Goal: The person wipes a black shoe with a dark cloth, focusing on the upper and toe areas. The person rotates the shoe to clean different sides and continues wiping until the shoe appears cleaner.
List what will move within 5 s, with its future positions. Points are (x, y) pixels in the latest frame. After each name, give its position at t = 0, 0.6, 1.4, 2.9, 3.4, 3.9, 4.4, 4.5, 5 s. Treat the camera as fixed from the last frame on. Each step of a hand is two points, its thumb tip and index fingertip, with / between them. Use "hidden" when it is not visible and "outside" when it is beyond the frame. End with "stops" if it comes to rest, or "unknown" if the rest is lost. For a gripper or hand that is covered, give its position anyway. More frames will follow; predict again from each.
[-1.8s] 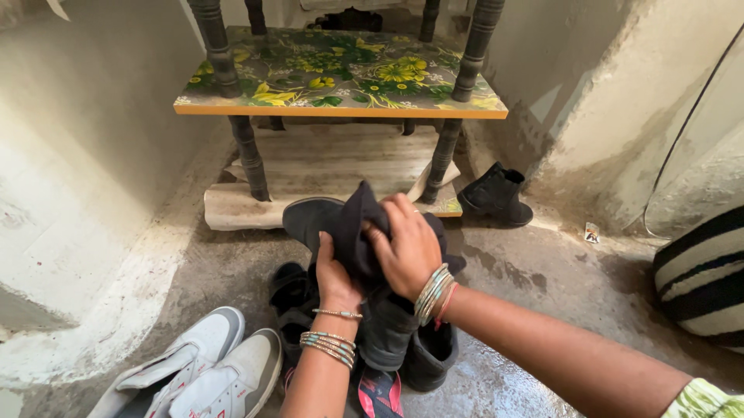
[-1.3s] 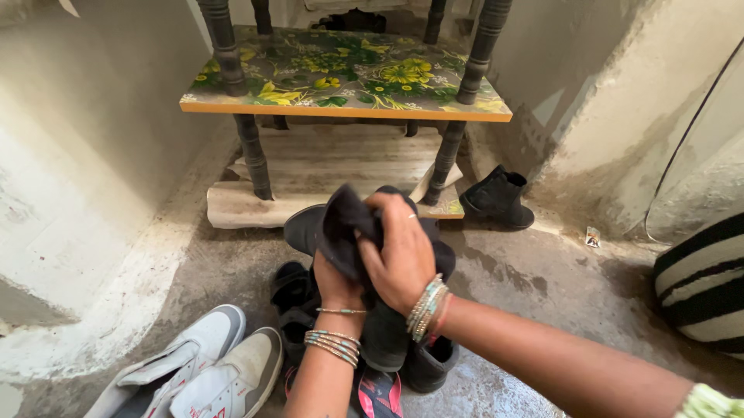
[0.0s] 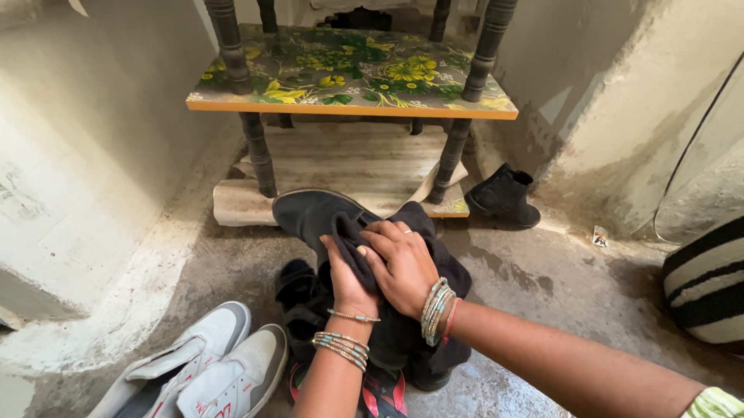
black leather ankle boot: (325, 223) (328, 223) (318, 220) (327, 242) (327, 246) (334, 250) (341, 252) (345, 249) (369, 245)
dark cloth: (421, 250) (429, 259) (433, 317) (424, 307) (431, 304) (434, 304) (425, 323) (425, 320) (433, 309)
left hand: (322, 238)/(354, 218) (331, 235)/(374, 222) (329, 209)/(366, 209) (334, 226)/(377, 230) (334, 232)/(374, 235) (320, 234)/(353, 240) (316, 236)/(350, 243) (321, 232)/(362, 231) (350, 228)/(373, 232)
right hand: (365, 253)/(363, 237) (363, 250)/(358, 229) (358, 221)/(358, 209) (380, 266)/(377, 249) (381, 273)/(379, 256) (387, 271)/(386, 256) (398, 259)/(398, 244) (398, 258)/(398, 242) (385, 270)/(381, 250)

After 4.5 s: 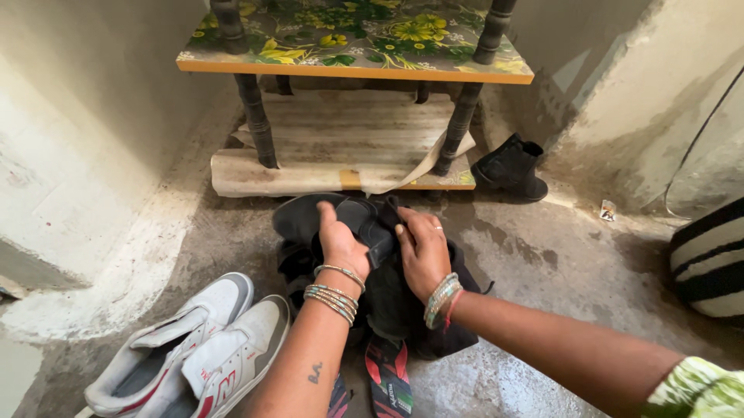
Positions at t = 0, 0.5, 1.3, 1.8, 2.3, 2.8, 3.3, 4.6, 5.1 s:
black leather ankle boot: (346, 218) (372, 214) (369, 173) (356, 167) (353, 175) (341, 170) (343, 164) (335, 164) (330, 168)
dark cloth: (428, 290) (436, 279) (442, 259) (430, 199) (414, 199) (361, 214) (414, 189) (362, 112) (343, 117)
left hand: (322, 200)/(364, 199) (352, 196)/(376, 200) (333, 137)/(363, 145) (314, 130)/(348, 139) (310, 145)/(339, 154) (322, 157)/(338, 153) (326, 164)/(343, 156) (323, 165)/(346, 163) (318, 171)/(338, 167)
right hand: (401, 228)/(401, 211) (388, 240)/(384, 218) (395, 150)/(394, 142) (429, 85)/(429, 106) (417, 95)/(426, 102) (351, 162)/(350, 143) (371, 150)/(370, 138) (364, 131)/(360, 106) (350, 136)/(344, 110)

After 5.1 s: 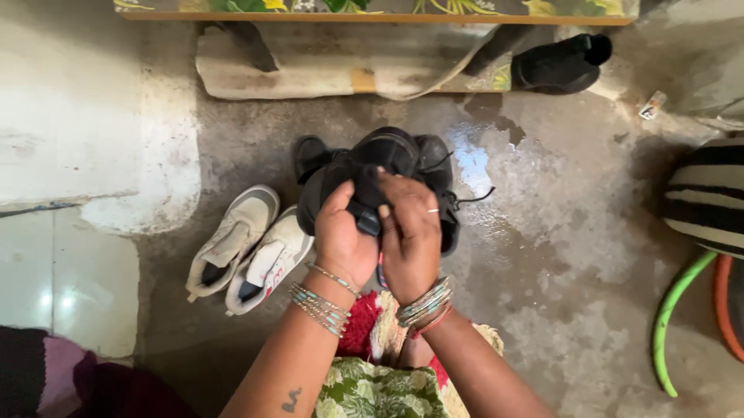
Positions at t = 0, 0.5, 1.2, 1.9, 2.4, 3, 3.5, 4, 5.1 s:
black leather ankle boot: (363, 176) (361, 187) (375, 206) (369, 206) (370, 210) (368, 220) (324, 229) (274, 243) hidden
dark cloth: (378, 188) (438, 211) (407, 201) (437, 222) (441, 223) (411, 209) (404, 212) (391, 262) hidden
left hand: (352, 182)/(370, 174) (358, 191)/(376, 185) (342, 203)/(377, 192) (339, 218)/(363, 205) (342, 217)/(367, 203) (349, 219)/(370, 207) (354, 229)/(374, 222) (352, 270)/(352, 310) unknown
right hand: (384, 209)/(380, 185) (387, 231)/(381, 203) (407, 222)/(407, 197) (387, 251)/(384, 232) (394, 244)/(396, 220) (407, 226)/(407, 202) (415, 234)/(422, 201) (419, 321)/(425, 256) unknown

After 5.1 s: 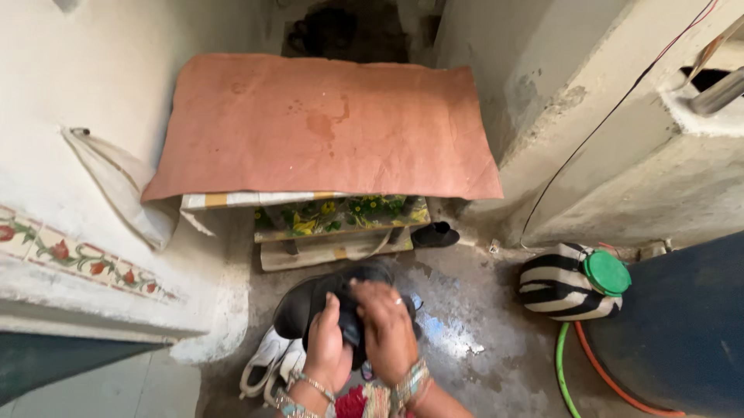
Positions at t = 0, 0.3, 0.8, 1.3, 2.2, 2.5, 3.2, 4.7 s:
black leather ankle boot: (323, 300) (338, 283) (344, 268) (343, 268) (346, 264) (344, 259) (350, 266) (349, 281)
dark cloth: (366, 290) (357, 299) (365, 292) (362, 292) (359, 278) (370, 290) (368, 274) (385, 288)
left hand: (330, 292)/(351, 292) (316, 282)/(338, 273) (327, 279)/(345, 266) (320, 283)/(342, 270) (323, 277)/(345, 264) (318, 276)/(338, 265) (333, 281)/(350, 267) (336, 292)/(350, 283)
right hand: (367, 309)/(354, 286) (360, 304)/(352, 283) (363, 307)/(355, 283) (364, 308)/(356, 280) (370, 291)/(365, 267) (360, 309)/(353, 284) (374, 286)/(374, 262) (385, 289)/(371, 258)

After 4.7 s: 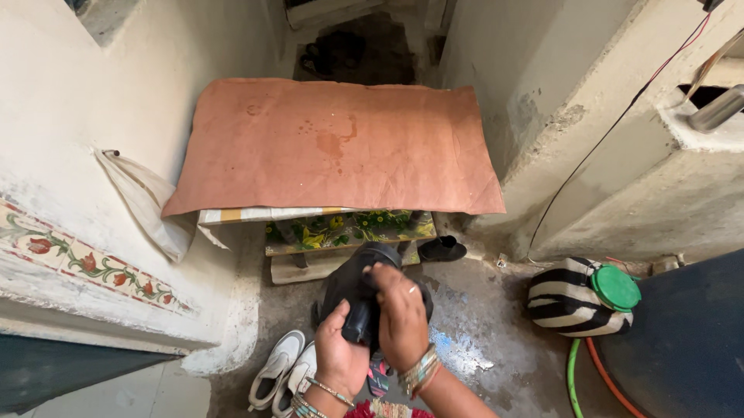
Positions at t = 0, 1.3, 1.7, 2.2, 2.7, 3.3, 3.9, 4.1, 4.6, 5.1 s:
black leather ankle boot: (356, 290) (357, 297) (328, 304) (321, 301) (322, 297) (340, 294) (352, 264) (342, 279) stops
dark cloth: (389, 296) (394, 297) (423, 296) (378, 298) (376, 306) (408, 339) (398, 345) (398, 350) (434, 315) (380, 313)
left hand: (343, 301)/(357, 293) (351, 306)/(362, 302) (370, 323)/(372, 335) (375, 327)/(369, 349) (376, 342)/(371, 349) (380, 343)/(371, 356) (338, 291)/(366, 278) (333, 281)/(355, 271) (340, 296)/(358, 289) (336, 303)/(351, 290)
right hand: (389, 298)/(376, 267) (395, 281)/(389, 260) (378, 282)/(368, 268) (371, 303)/(367, 289) (376, 314)/(368, 299) (431, 287)/(405, 292) (400, 311)/(390, 294) (412, 304)/(390, 302) (376, 304)/(379, 299) (369, 308)/(370, 295)

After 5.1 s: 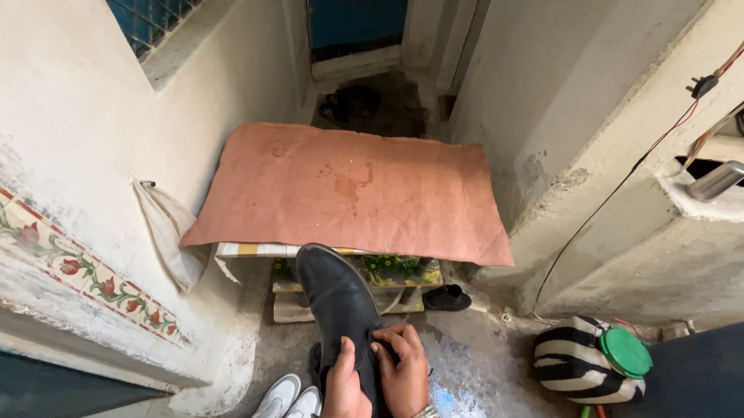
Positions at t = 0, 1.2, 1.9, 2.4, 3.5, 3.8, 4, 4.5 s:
black leather ankle boot: (344, 313) (351, 318) (365, 316) (363, 334) (349, 384) (349, 377) (356, 366) (400, 351)
dark cloth: (386, 354) (395, 369) (377, 371) (373, 368) (428, 383) (439, 395) (447, 386) (443, 393)
left hand: (341, 340)/(356, 328) (341, 340)/(362, 332) (362, 361)/(370, 351) (362, 380)/(366, 374) (340, 397)/(341, 414) (343, 379)/(348, 386) (349, 363)/(350, 370) (397, 349)/(400, 359)
right hand: (375, 348)/(377, 335) (376, 362)/(375, 352) (372, 347)/(371, 342) (373, 342)/(370, 339) (449, 363)/(450, 360) (466, 375)/(466, 371) (470, 375)/(470, 373) (443, 380)/(448, 377)

